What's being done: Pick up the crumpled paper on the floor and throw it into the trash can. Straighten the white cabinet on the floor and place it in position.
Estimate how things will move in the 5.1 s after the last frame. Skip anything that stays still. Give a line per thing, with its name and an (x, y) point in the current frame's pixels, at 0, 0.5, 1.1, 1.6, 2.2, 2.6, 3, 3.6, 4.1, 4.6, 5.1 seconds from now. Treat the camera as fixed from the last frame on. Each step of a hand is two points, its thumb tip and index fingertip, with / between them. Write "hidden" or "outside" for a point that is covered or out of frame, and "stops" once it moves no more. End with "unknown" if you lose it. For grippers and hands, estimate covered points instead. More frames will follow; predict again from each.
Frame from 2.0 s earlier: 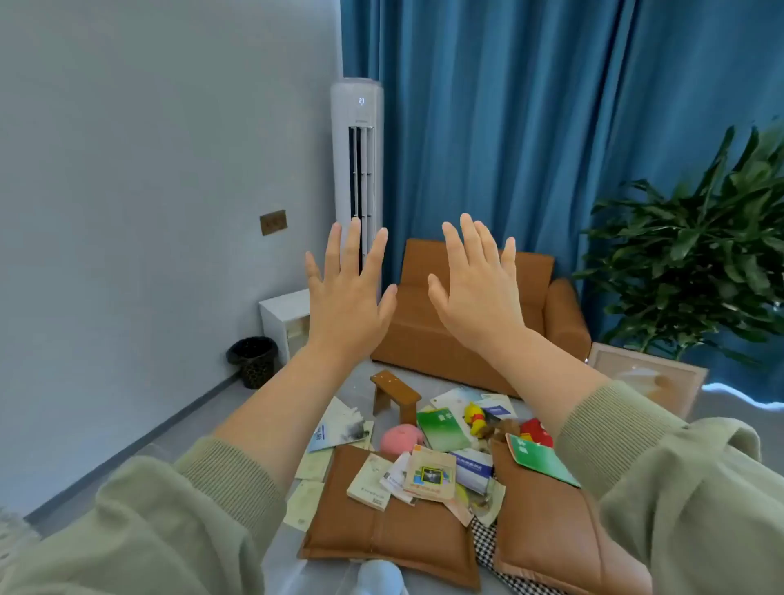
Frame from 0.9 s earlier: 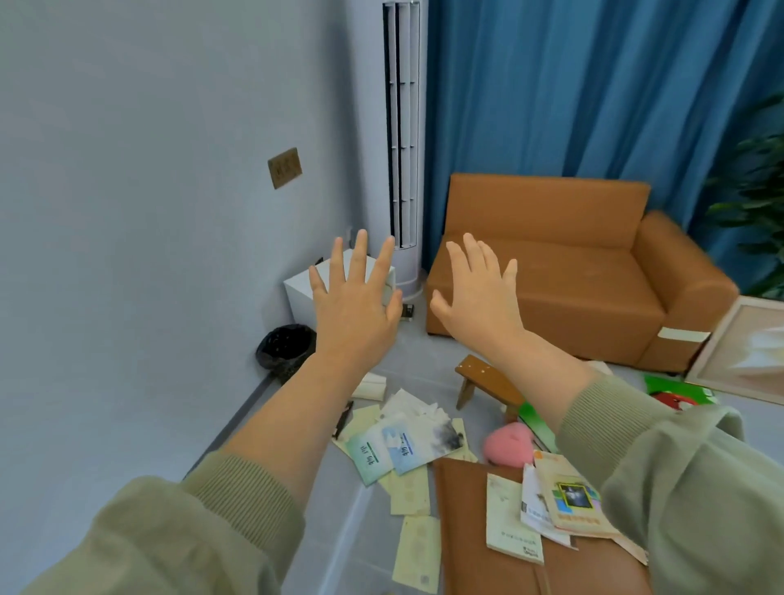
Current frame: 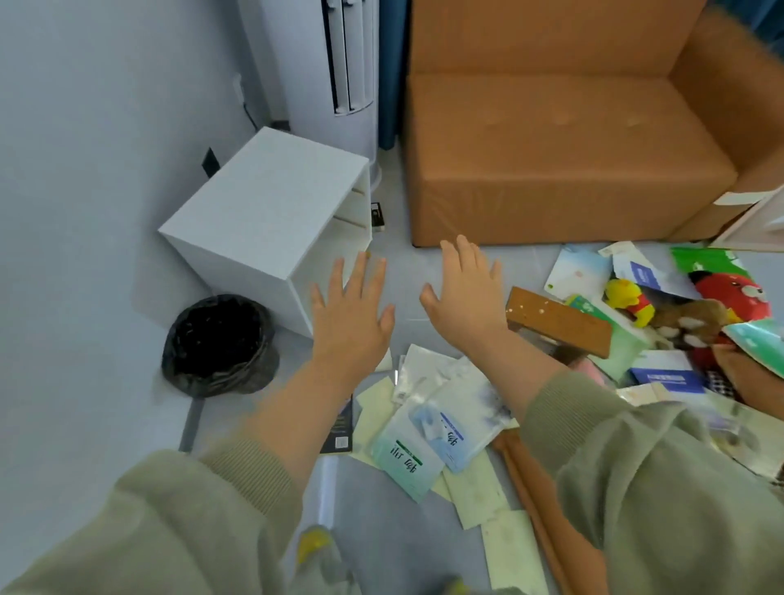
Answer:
crumpled white paper: (430, 424) (430, 424) (430, 424) (425, 404) (418, 388) (400, 394) (362, 383) (228, 344) (232, 350) (236, 356) (239, 361)
left hand: (390, 301)/(378, 258) (397, 377)/(396, 352) (426, 428)/(445, 418) (418, 399)/(428, 401) (408, 392)/(409, 383) (396, 397)/(401, 392) (364, 395)/(364, 386) (222, 355)/(228, 351) (245, 358)/(250, 340) (340, 353)/(338, 332) (353, 282)/(347, 257)
right hand: (426, 280)/(446, 236) (420, 364)/(432, 346) (464, 412)/(474, 398) (453, 385)/(452, 366) (428, 394)/(430, 382) (409, 402)/(407, 400) (368, 388)/(369, 390) (272, 364)/(269, 368) (289, 351)/(282, 351) (373, 343)/(378, 330) (403, 273)/(407, 255)

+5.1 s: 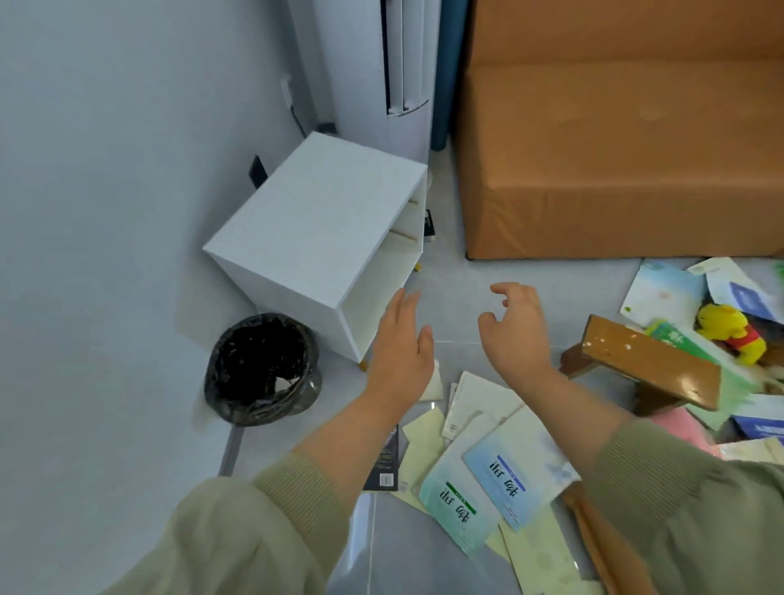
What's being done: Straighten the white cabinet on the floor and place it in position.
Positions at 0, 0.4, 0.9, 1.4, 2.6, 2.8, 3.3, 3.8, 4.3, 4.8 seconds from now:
white cabinet: (331, 239) (331, 239) (331, 239) (331, 239) (300, 233) (294, 230) (291, 212) (292, 216) (294, 225) (277, 236)
left hand: (423, 323)/(414, 288) (341, 205)/(327, 159) (358, 77)/(333, 53) (377, 57)/(348, 38) (365, 218)/(337, 181) (359, 204)/(325, 172) (346, 185)/(348, 182) (330, 232)/(341, 245) (338, 247)/(343, 256) (319, 255)/(327, 265)
right hand: (488, 312)/(492, 285) (383, 163)/(404, 120) (395, 56)/(403, 23) (404, 49)/(385, 25) (391, 168)/(347, 165) (377, 156)/(333, 156) (374, 158)/(347, 147) (354, 182)/(360, 189) (358, 187)/(358, 190) (340, 192)/(342, 193)

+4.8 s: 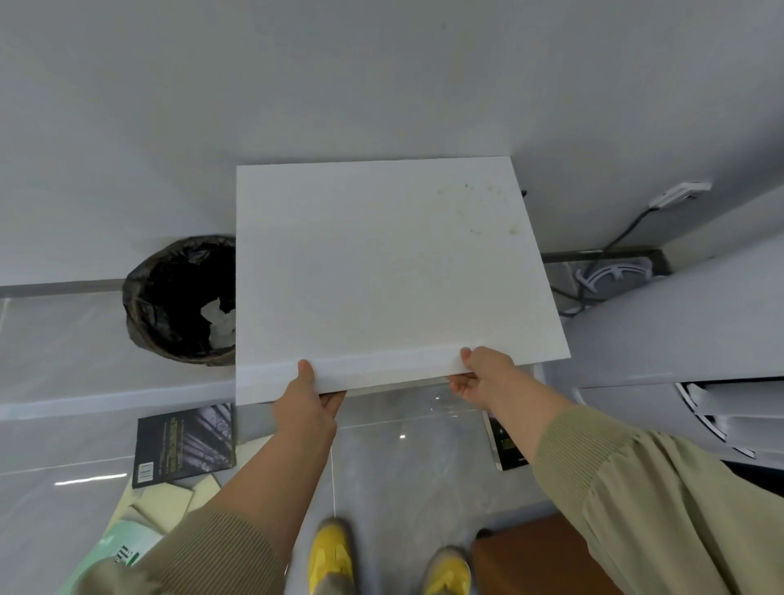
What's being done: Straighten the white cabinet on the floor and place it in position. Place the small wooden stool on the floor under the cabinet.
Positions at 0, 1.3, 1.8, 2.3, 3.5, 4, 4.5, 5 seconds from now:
white cabinet: (390, 270) (404, 216) stops
small wooden stool: hidden hidden outside outside outside (435, 554) (399, 485) (402, 475)
left hand: (311, 359)/(313, 368) (306, 519)/(316, 510) outside outside outside outside (335, 494)/(312, 501) (341, 482)/(322, 487)
right hand: (452, 356)/(455, 359) (411, 442)/(408, 458) outside outside outside (509, 527)/(520, 506) (451, 466)/(460, 455) (453, 456)/(462, 447)

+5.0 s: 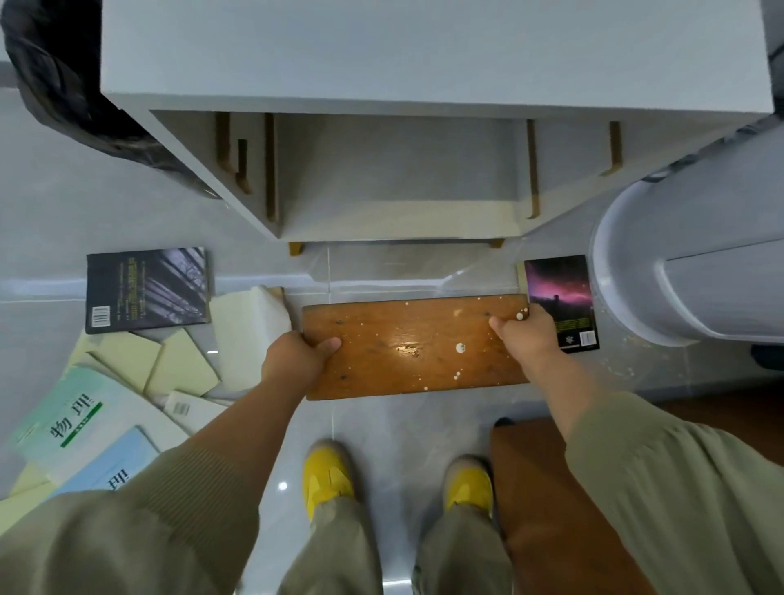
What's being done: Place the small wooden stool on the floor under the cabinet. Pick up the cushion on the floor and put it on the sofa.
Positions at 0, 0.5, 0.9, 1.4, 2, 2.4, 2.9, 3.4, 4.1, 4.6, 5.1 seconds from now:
small wooden stool: (415, 346) (416, 351) (406, 346) (405, 321) stops
left hand: (336, 334)/(311, 342) (339, 337)/(310, 345) (318, 352)/(292, 320) outside/(166, 552) outside outside outside outside outside outside unknown
right hand: (493, 315)/(504, 308) (489, 325)/(522, 316) (480, 337)/(503, 302) (333, 555)/(336, 454) outside outside outside outside outside unknown

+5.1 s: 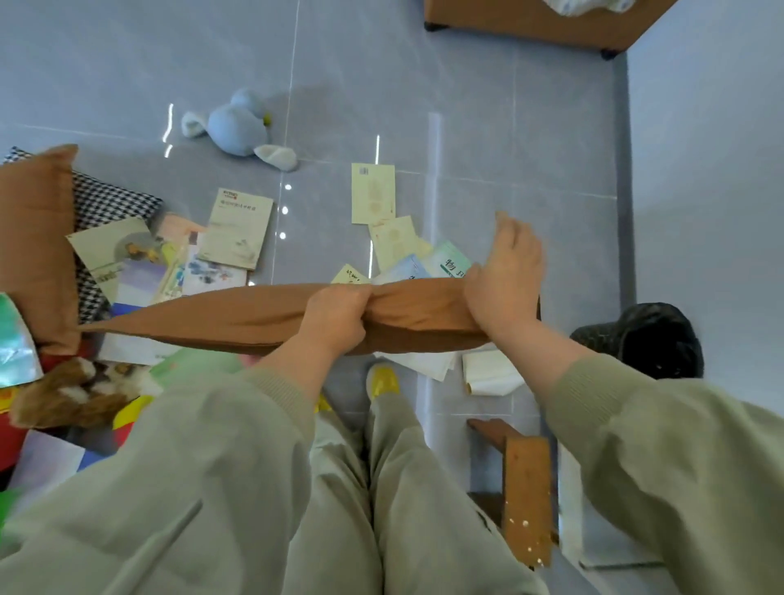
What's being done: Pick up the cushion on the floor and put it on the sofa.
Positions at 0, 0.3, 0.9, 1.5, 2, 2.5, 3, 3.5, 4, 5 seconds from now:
brown cushion: (325, 317) (312, 328) (306, 439) (213, 496) outside outside outside outside outside outside
left hand: (353, 317)/(373, 292) (372, 349)/(391, 332) (333, 497)/(303, 437) outside outside unknown
right hand: (477, 269)/(494, 225) (424, 400)/(416, 333) (359, 433)/(357, 435) outside/(83, 585) outside unknown

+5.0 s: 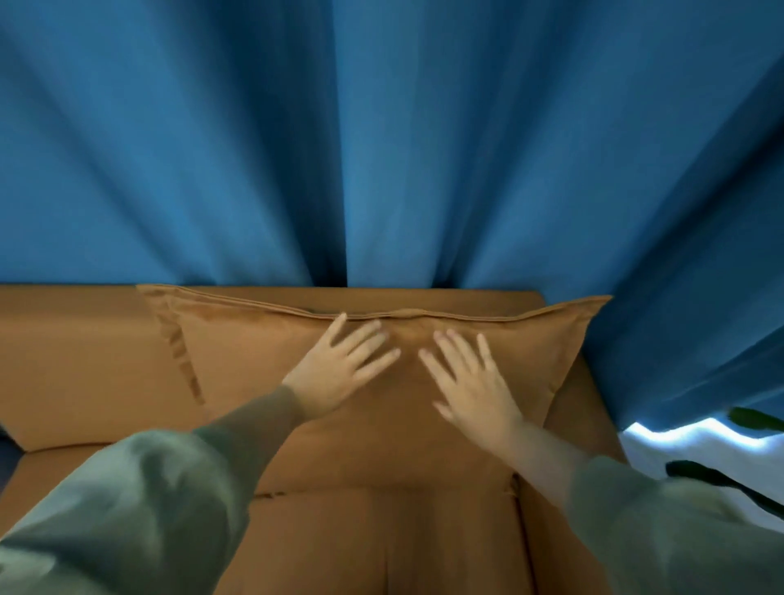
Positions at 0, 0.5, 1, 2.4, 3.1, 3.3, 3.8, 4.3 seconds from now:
brown cushion: (374, 393) (381, 385) (354, 397) (354, 397) hidden hidden hidden hidden
left hand: (355, 371)/(393, 341) (351, 393)/(372, 333) (212, 454)/(218, 397) outside outside outside outside outside
right hand: (442, 419)/(427, 351) (407, 384)/(418, 330) (264, 432)/(274, 372) unknown

